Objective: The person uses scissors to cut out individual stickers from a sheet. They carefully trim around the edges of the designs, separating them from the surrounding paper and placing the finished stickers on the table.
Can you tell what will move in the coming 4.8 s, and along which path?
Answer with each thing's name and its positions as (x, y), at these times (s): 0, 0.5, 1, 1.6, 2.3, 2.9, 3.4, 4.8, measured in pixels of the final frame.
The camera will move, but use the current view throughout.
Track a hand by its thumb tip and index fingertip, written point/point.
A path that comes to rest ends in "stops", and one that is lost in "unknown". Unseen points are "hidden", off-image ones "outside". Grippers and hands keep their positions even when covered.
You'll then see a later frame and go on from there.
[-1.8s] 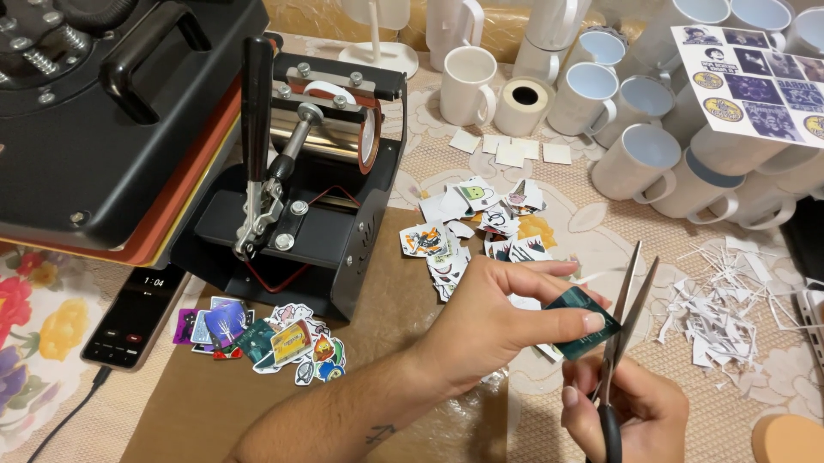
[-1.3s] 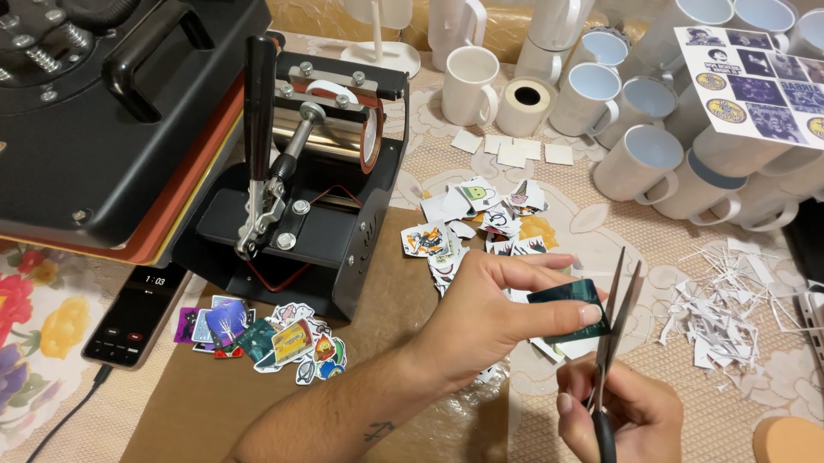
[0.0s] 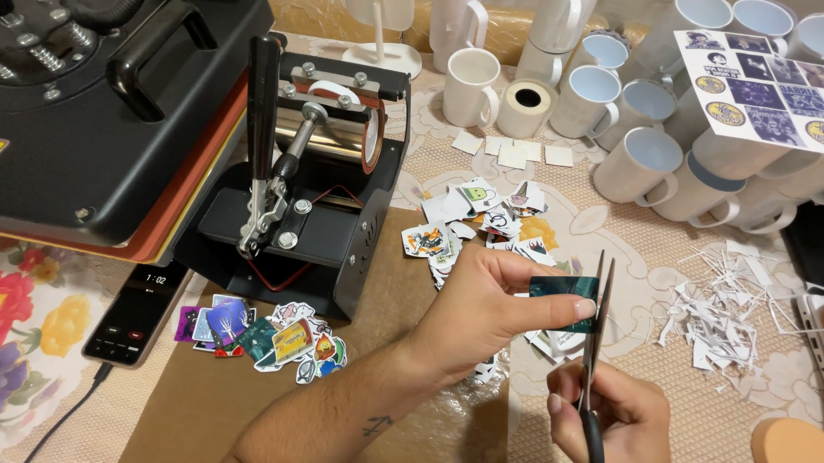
black-handled scissors: (591, 360) (676, 351) (724, 346) (727, 344) (746, 367) (458, 401) (556, 397) (405, 397)
dark green square sticker: (564, 304) (586, 294) (595, 307) (603, 331) (608, 366) (348, 419) hidden (217, 333)
left hand: (591, 312)/(594, 287) (592, 298)/(587, 291) (602, 311)/(584, 317) (619, 340)/(602, 343) (544, 303)/(541, 314) (326, 413)/(330, 405) (208, 323)/(198, 328) (395, 372)/(406, 380)
right hand: (546, 395)/(563, 412) (605, 360)/(620, 374) (634, 353)/(657, 358) (637, 354)/(665, 357) (644, 373)/(676, 384) (423, 449)/(439, 439) (510, 438)/(519, 437) (576, 373)/(577, 374)

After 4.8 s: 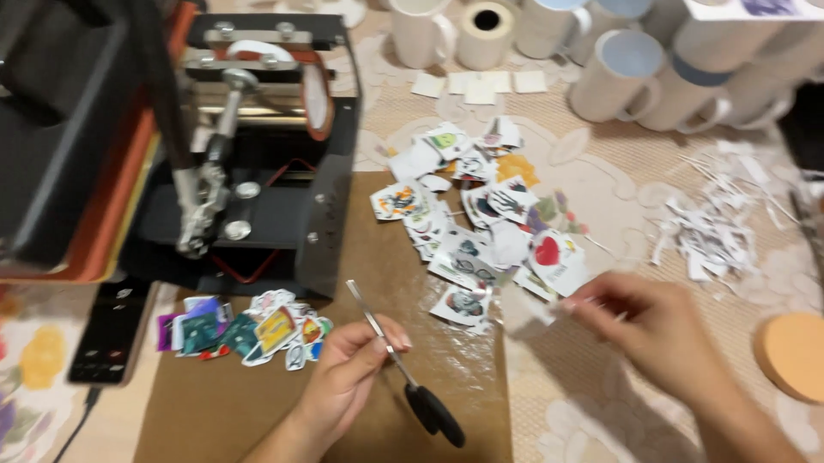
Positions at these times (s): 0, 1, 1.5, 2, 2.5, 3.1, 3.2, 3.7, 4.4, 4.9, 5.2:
black-handled scissors: (400, 364) (437, 375) (504, 305) (500, 300) (509, 296) (539, 299) (538, 303) (548, 298) (587, 273) (588, 284) (619, 280)
orange and black anime character sticker: (398, 201) (398, 201) (398, 201) (398, 201) (398, 201) (398, 201) (398, 201) (398, 201) (400, 184) (523, 295) (539, 297)
black game controller sticker: hidden hidden hidden hidden (424, 176) (492, 321) (496, 330) (494, 323) (508, 276) hidden hidden
small dark controller sticker: hidden hidden hidden hidden (417, 138) (446, 181) stops
left hand: (386, 342)/(399, 346) (438, 366)/(445, 364) (420, 175)/(416, 164) (411, 156)/(411, 166) (406, 166)/(404, 151) (476, 326)/(470, 299) (477, 337)/(471, 314) (491, 353)/(483, 355) (390, 213)/(397, 218) (513, 354)/(516, 337) (513, 321)/(519, 288)
right hand: (574, 307)/(575, 308) (479, 434)/(447, 380) (494, 354)/(497, 313) (491, 348)/(493, 311) (499, 341)/(503, 300) (505, 333)/(525, 312) (505, 334)/(525, 313) (515, 328)/(534, 309) (546, 292)/(567, 277) (546, 311)/(565, 295) (561, 309)/(594, 288)

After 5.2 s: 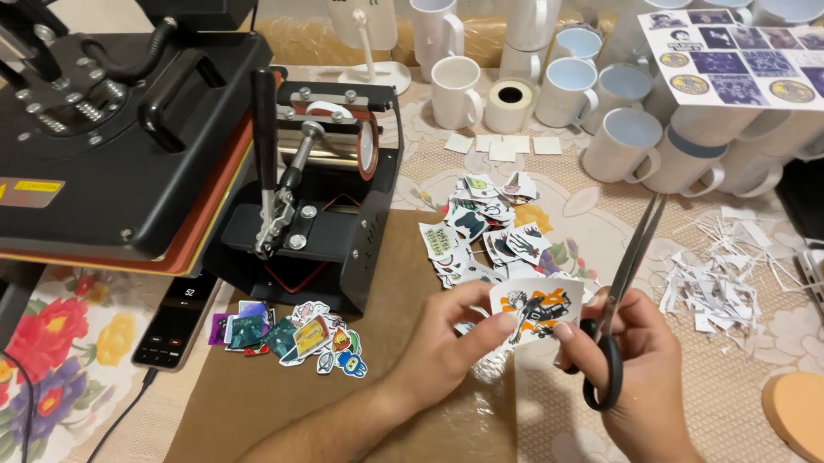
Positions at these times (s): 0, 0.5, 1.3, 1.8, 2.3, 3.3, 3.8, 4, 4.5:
black-handled scissors: (609, 306) (595, 262) (647, 259) (636, 259) (631, 257) (557, 332) (558, 332) (561, 328) (566, 326)
orange and black anime character sticker: (537, 311) (513, 312) (536, 265) (541, 268) (542, 263) (518, 242) (520, 243) stops
left hand: (511, 321)/(520, 301) (529, 326)/(510, 335) (552, 267)/(556, 273) (547, 269)/(554, 272) (550, 266)/(538, 275) (534, 259)/(523, 276) (536, 260)/(533, 269) (541, 263)/(535, 274) (543, 265)/(534, 282)
right hand: (558, 329)/(588, 313) (543, 304)/(573, 274) (583, 287)/(621, 268) (575, 285)/(610, 268) (570, 282)/(605, 266) (504, 360)/(527, 360) (505, 353)/(528, 357) (508, 354)/(531, 358) (513, 352)/(534, 358)

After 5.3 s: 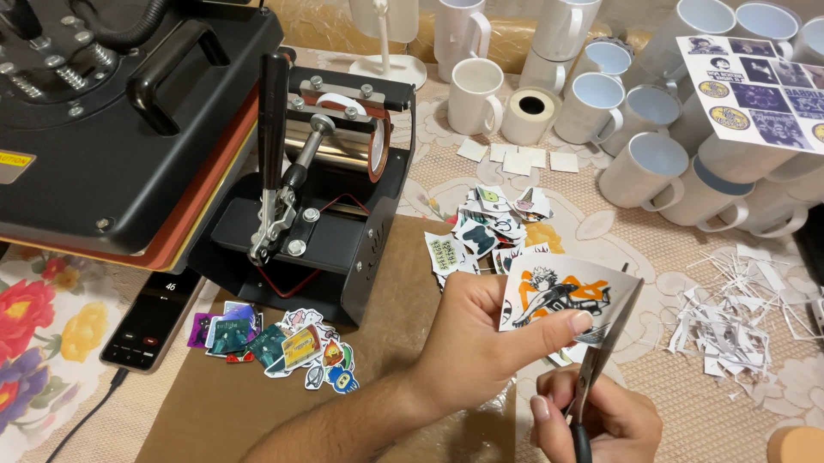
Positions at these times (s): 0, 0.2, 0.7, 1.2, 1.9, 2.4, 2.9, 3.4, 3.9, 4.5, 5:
black-handled scissors: (587, 374) (587, 375) (585, 371) (607, 369) (608, 367) (606, 365) (607, 364) (622, 367) (630, 368) (625, 366) (611, 361)
orange and black anime character sticker: (566, 296) (566, 296) (563, 294) (579, 316) (581, 317) (580, 314) (580, 313) (589, 326) (593, 332) (592, 314) (577, 295)
left hand: (583, 319)/(567, 331) (583, 318)/(568, 329) (581, 318)/(568, 328) (600, 339)/(571, 371) (602, 344)/(570, 371) (601, 341)/(574, 366) (597, 345)/(578, 358) (604, 354)/(586, 359) (607, 362)/(597, 356) (597, 344)/(582, 343) (576, 316)/(579, 301)
right hand: (535, 395)/(557, 417) (534, 395)/(556, 415) (532, 392)/(553, 416) (552, 389)/(565, 406) (557, 380)/(566, 396) (556, 380)/(572, 394) (557, 379)/(570, 392) (567, 375)/(576, 351) (573, 374)/(577, 355) (576, 375)/(588, 394) (559, 382)/(578, 398)

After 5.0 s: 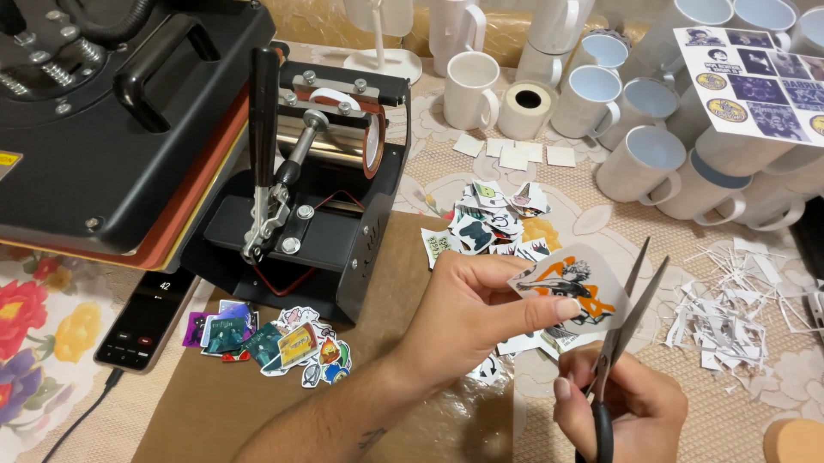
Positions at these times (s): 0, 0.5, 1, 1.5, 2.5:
black-handled scissors: (608, 356) (593, 353) (582, 351) (575, 350) (578, 360)
orange and black anime character sticker: (573, 291) (567, 282) (557, 279) (547, 278) (536, 299)
left hand: (572, 312)/(575, 297) (559, 295)/(563, 284) (550, 283)/(541, 295) (543, 285)/(542, 268) (546, 286)/(492, 318)
right hand: (556, 379)/(574, 394) (546, 382)/(563, 397) (536, 386)/(553, 399) stops

